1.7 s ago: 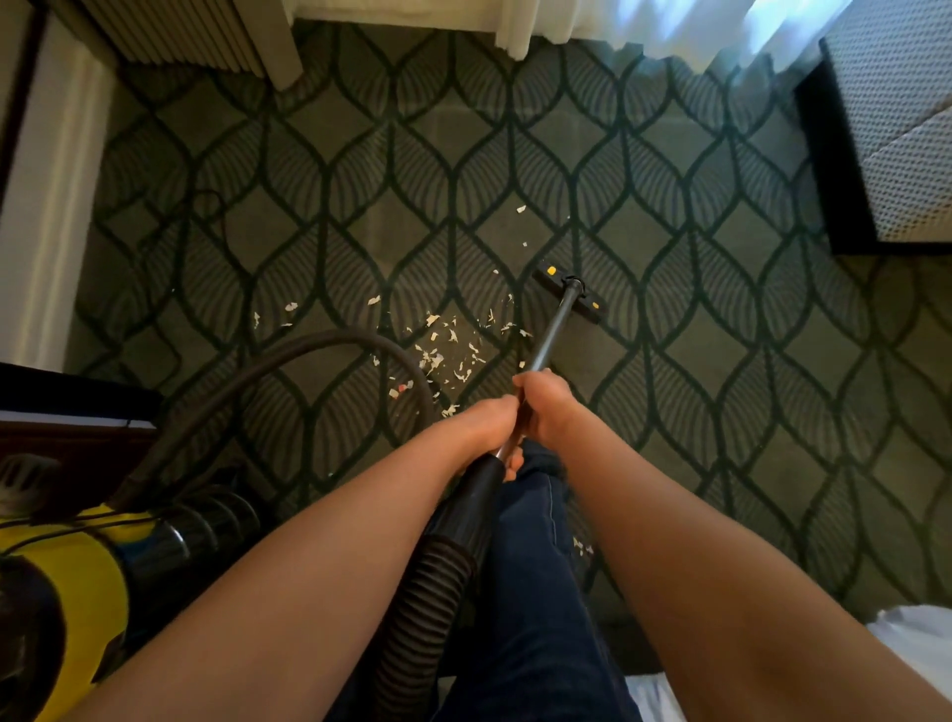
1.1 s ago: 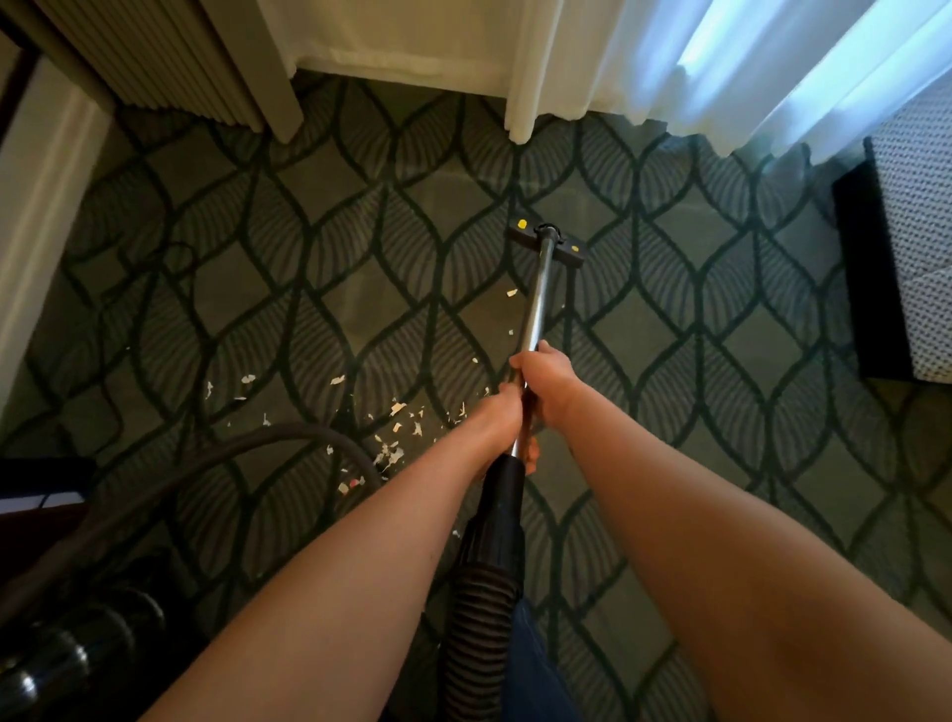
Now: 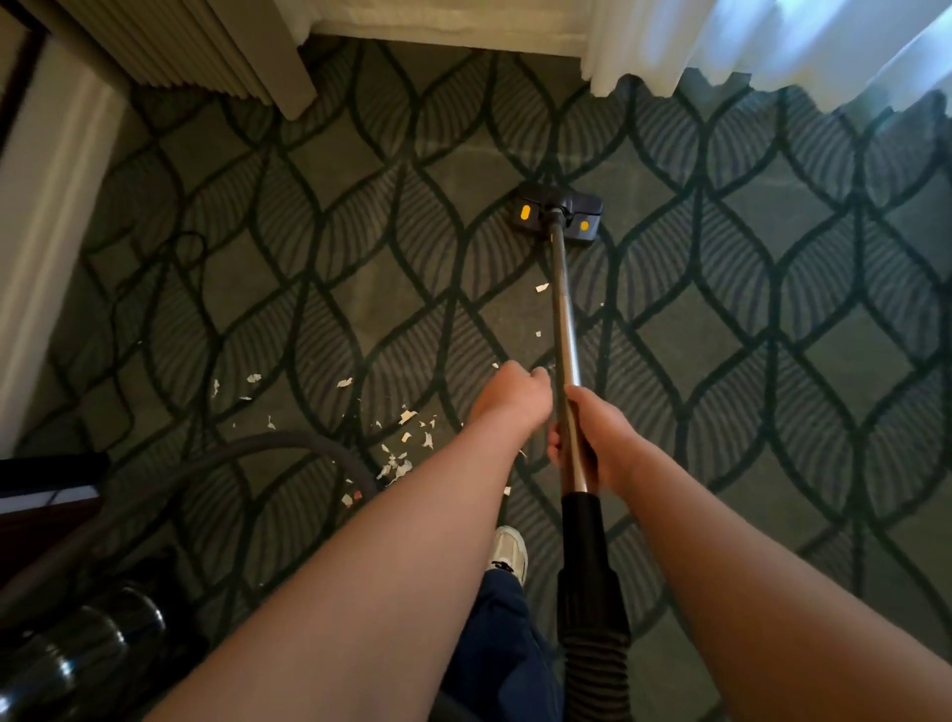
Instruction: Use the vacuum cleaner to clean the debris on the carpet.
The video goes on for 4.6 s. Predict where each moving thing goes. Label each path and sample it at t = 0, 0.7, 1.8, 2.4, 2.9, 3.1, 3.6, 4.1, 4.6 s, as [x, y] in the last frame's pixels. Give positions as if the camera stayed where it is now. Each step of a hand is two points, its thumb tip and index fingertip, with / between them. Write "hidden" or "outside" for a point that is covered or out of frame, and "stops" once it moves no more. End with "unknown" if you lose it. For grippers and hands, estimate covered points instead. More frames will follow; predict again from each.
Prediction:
metal vacuum wand with black floor nozzle: [567, 335] [564, 417] [554, 592] [562, 702] outside outside outside outside outside
black ribbed vacuum hose: [290, 439] [308, 504] [299, 607] [295, 695] outside outside outside outside outside
left hand: [542, 366]/[539, 391] [584, 479]/[569, 462] [578, 695]/[569, 690] outside outside outside outside outside outside
right hand: [561, 393]/[547, 411] [559, 501]/[540, 517] outside outside outside outside outside outside outside

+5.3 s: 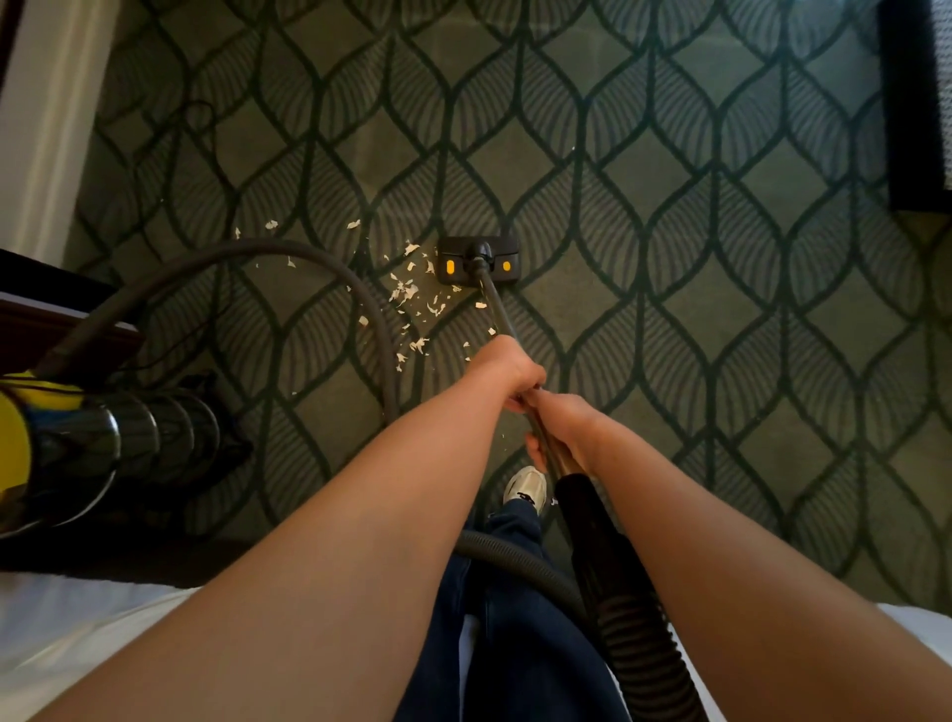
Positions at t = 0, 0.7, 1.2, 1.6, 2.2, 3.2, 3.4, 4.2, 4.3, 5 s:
metal vacuum wand with black floor nozzle: [500, 317] [526, 387] [528, 397] [462, 295] [272, 165] [307, 188] [336, 184] [407, 179] [408, 176] [459, 202]
black ribbed vacuum hose: [357, 286] [380, 330] [366, 354] [316, 307] [203, 209] [278, 189] [307, 192] [364, 220] [363, 220] [393, 246]
left hand: [539, 381]/[533, 381] [577, 456]/[568, 452] [577, 468]/[568, 467] [522, 363]/[507, 360] [348, 211]/[340, 219] [387, 201]/[384, 208] [412, 192]/[412, 200] [483, 175]/[482, 181] [492, 170]/[491, 173] [549, 205]/[551, 212]
right hand: [523, 391]/[519, 418] [568, 469]/[560, 499] [571, 495]/[568, 520] [513, 399]/[507, 418] [331, 235]/[344, 256] [384, 207]/[393, 227] [413, 199]/[423, 223] [496, 183]/[505, 202] [504, 181]/[515, 198] [559, 216]/[568, 236]

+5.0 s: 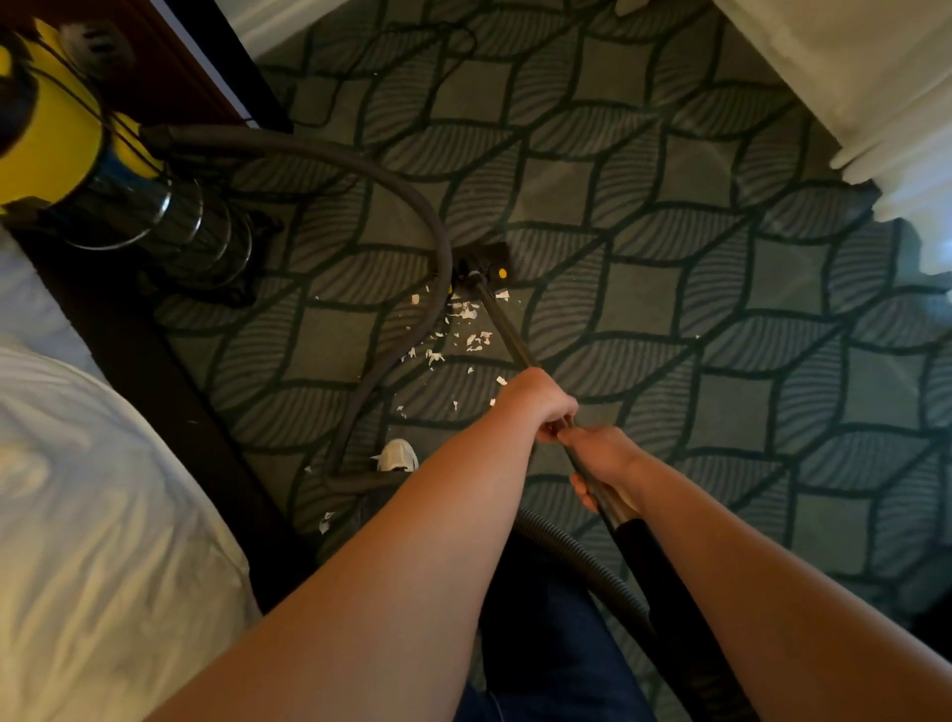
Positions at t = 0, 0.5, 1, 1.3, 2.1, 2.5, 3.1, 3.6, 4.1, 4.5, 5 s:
metal vacuum wand with black floor nozzle: [510, 338] [453, 398] [438, 471] [469, 516] [510, 628] [518, 666] [513, 718] [507, 682] [555, 621] [552, 622] [534, 606]
black ribbed vacuum hose: [428, 320] [380, 373] [359, 437] [378, 481] [388, 599] [421, 637] [412, 670] [398, 631] [420, 592] [422, 586] [383, 506]
left hand: [571, 411]/[564, 420] [492, 476]/[483, 471] [480, 556]/[472, 551] [513, 600]/[503, 594] [584, 714]/[570, 698] outside outside outside [616, 699]/[602, 688] [582, 641]/[573, 648] [532, 600]/[523, 596]
right hand: [565, 431]/[560, 448] [469, 473]/[459, 503] [453, 552]/[448, 579] [483, 597]/[478, 624] [549, 707]/outside outside outside outside outside [567, 704]/outside [528, 651]/[526, 665]

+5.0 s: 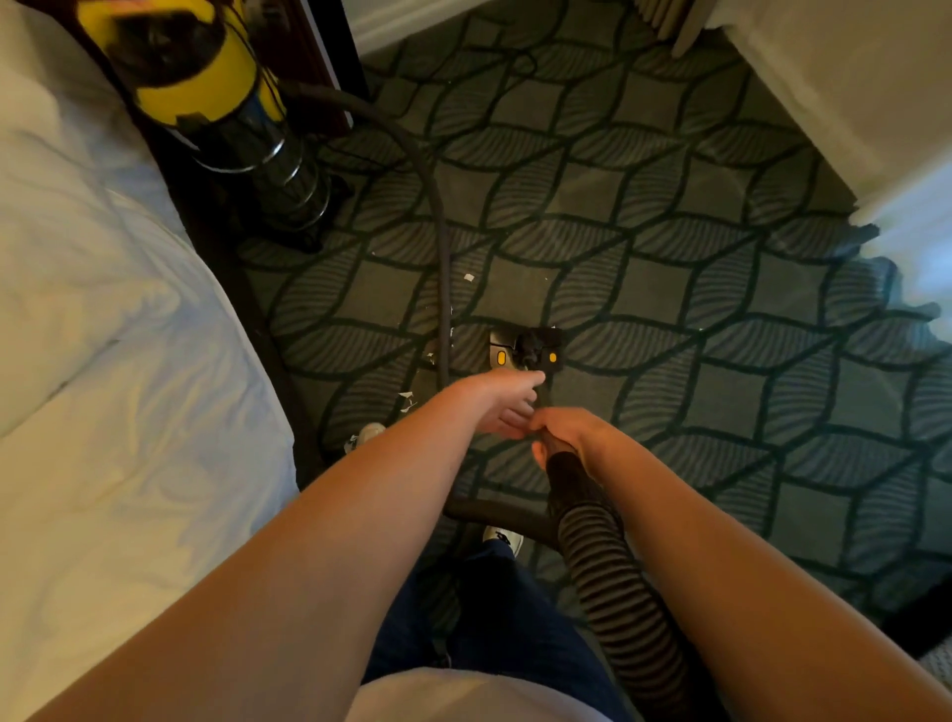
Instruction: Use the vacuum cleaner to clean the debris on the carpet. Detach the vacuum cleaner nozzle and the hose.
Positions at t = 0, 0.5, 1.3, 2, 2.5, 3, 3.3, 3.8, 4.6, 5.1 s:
metal vacuum wand with black floor nozzle: [541, 396] [469, 280] [430, 156] [397, 53] outside outside [293, 7] outside outside outside
yellow and black vacuum canister: [231, 127] [231, 127] [231, 127] [231, 127] [231, 127] [231, 127] [231, 127] [243, 156] [229, 144] [284, 113]
black ribbed vacuum hose: [445, 305] [378, 203] [291, 69] outside outside outside outside outside outside outside
left hand: [542, 377]/[533, 400] [466, 284]/[460, 319] unknown
right hand: [533, 433]/[531, 433] [444, 346]/[428, 324] unknown

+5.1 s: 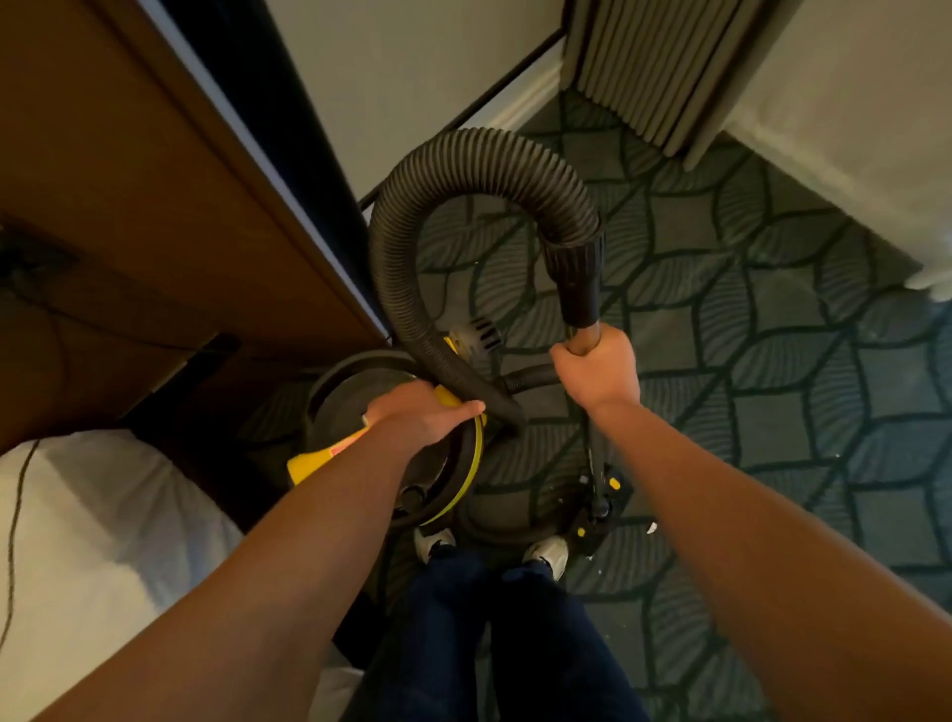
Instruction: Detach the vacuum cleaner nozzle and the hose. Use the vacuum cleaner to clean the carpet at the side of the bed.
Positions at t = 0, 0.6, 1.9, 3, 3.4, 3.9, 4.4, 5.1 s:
metal vacuum wand with black floor nozzle: [597, 444] [877, 459] outside outside outside [924, 527] [927, 542] outside
yellow and black vacuum canister: [390, 439] [559, 347] [886, 336] outside stops
black ribbed vacuum hose: [405, 201] [736, 121] outside outside outside outside outside outside
left hand: [490, 396]/[437, 400] [654, 346]/[618, 326] [936, 279]/[920, 299] outside outside [914, 461]/[894, 427] [951, 455]/[923, 458] outside
right hand: [557, 345]/[569, 350] [850, 322]/[858, 322] outside outside [948, 479]/[945, 476] [896, 478]/[889, 470] [925, 506]/[905, 479] outside

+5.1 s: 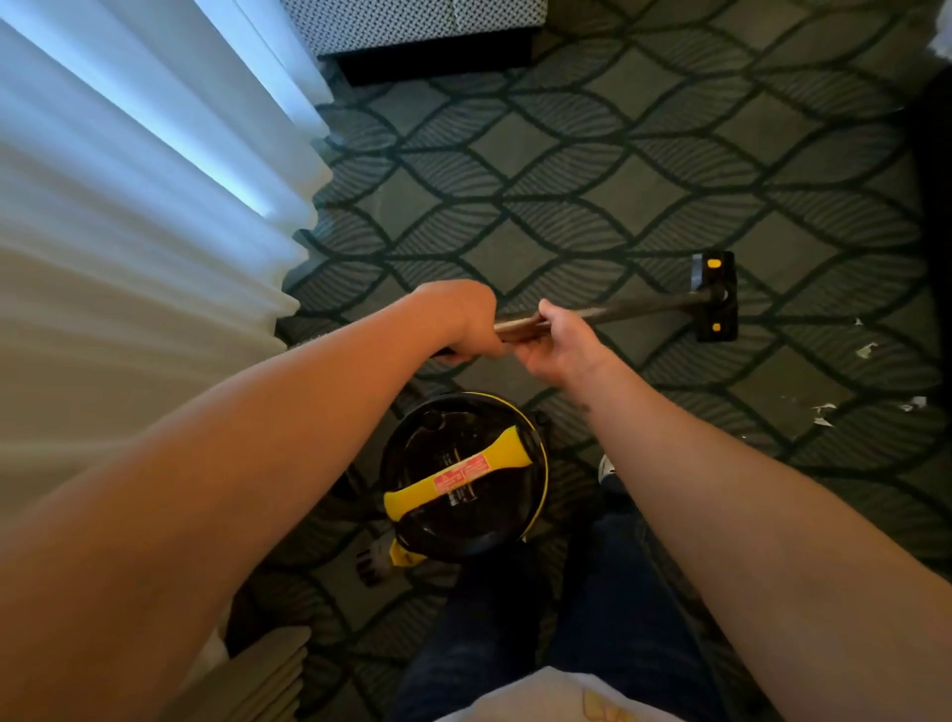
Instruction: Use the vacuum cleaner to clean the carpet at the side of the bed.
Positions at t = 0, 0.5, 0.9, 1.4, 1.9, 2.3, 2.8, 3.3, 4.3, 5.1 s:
metal vacuum wand with black floor nozzle: [602, 313] [786, 250] [863, 275] [880, 301] [875, 291] [856, 303] [817, 385] [781, 457] [656, 546] [695, 584]
black ribbed vacuum hose: [405, 399] [552, 350] [645, 326] [682, 355] [686, 355] [658, 383] [598, 466] [543, 515] [423, 603] [486, 663]
left hand: [498, 349]/[470, 354] [660, 316]/[641, 309] [759, 305]/[737, 305] [808, 325]/[787, 320] [823, 316]/[796, 313] [804, 336]/[781, 338] [760, 430]/[740, 433] [701, 494]/[685, 497] [570, 594]/[551, 601] [606, 637]/[584, 658]
right hand: [533, 303]/[517, 315] [684, 265]/[676, 279] [769, 283]/[762, 292] [809, 305]/[794, 313] [813, 294]/[791, 304] [788, 313]/[770, 328] [756, 391]/[749, 398] [709, 449]/[703, 454] [598, 528]/[589, 533] [626, 559]/[608, 571]

